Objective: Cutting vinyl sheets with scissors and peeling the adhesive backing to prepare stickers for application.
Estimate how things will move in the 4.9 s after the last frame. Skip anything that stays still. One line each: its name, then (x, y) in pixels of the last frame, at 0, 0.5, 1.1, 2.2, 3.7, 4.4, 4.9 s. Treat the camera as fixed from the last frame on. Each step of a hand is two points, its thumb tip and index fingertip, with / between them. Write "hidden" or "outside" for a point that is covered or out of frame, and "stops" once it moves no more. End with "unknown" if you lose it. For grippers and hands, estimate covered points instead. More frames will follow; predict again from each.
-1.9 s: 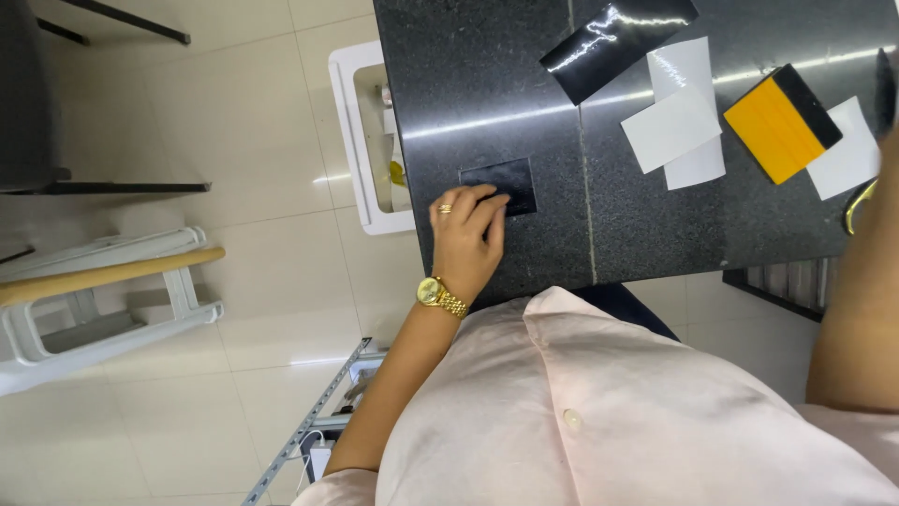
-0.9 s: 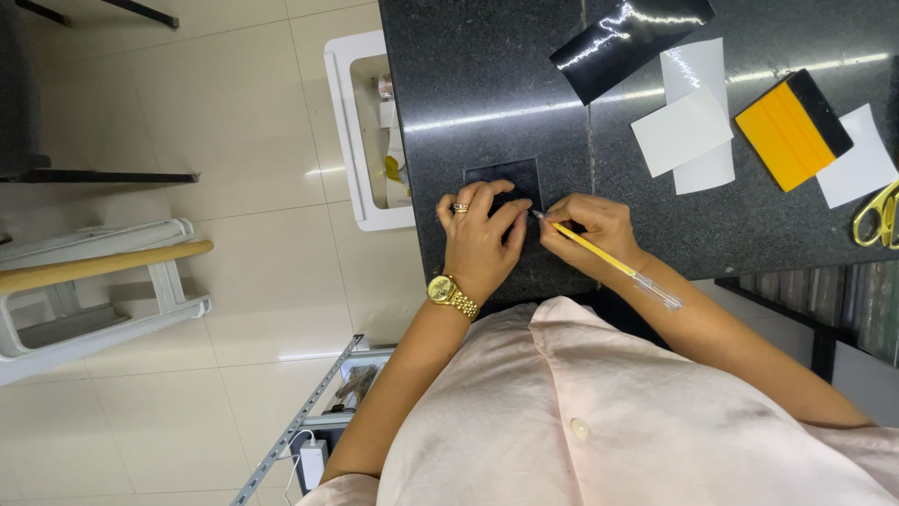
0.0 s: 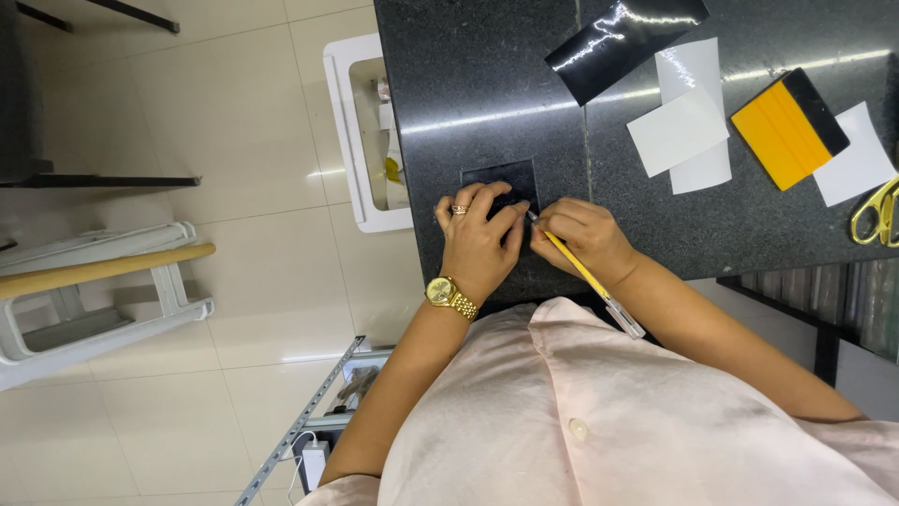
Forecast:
yellow craft knife with clear cap: (583, 271) (589, 268) (581, 276) (587, 268) (608, 234) (601, 247) (605, 238)
right hand: (533, 219)/(539, 235) (533, 221)/(541, 233) (532, 222)/(538, 235) (532, 220)/(539, 230) (538, 205)/(540, 204) stops

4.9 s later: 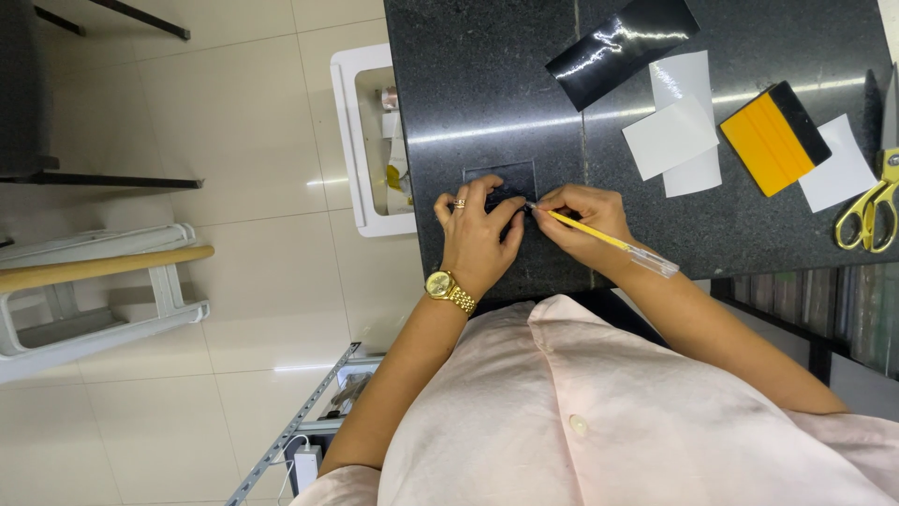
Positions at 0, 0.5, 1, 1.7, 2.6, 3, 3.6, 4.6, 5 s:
yellow craft knife with clear cap: (601, 236) (609, 226) (603, 235) (604, 232) (585, 226) (577, 218) (594, 217) (608, 230) (607, 230)
left hand: (517, 215)/(519, 205) (517, 216)/(516, 204) (518, 216)/(516, 208) (517, 215)/(517, 206) (515, 215)/(505, 191) (499, 214)/(484, 190) (512, 217)/(501, 182) (516, 210)/(503, 185) (516, 210)/(502, 186)
right hand: (535, 209)/(537, 208) (536, 207)/(540, 202) (534, 212)/(538, 210) (537, 210)/(537, 207) (539, 204)/(537, 193) (536, 206)/(537, 178) (545, 195)/(549, 176) (536, 208)/(543, 212) (536, 208)/(542, 213)

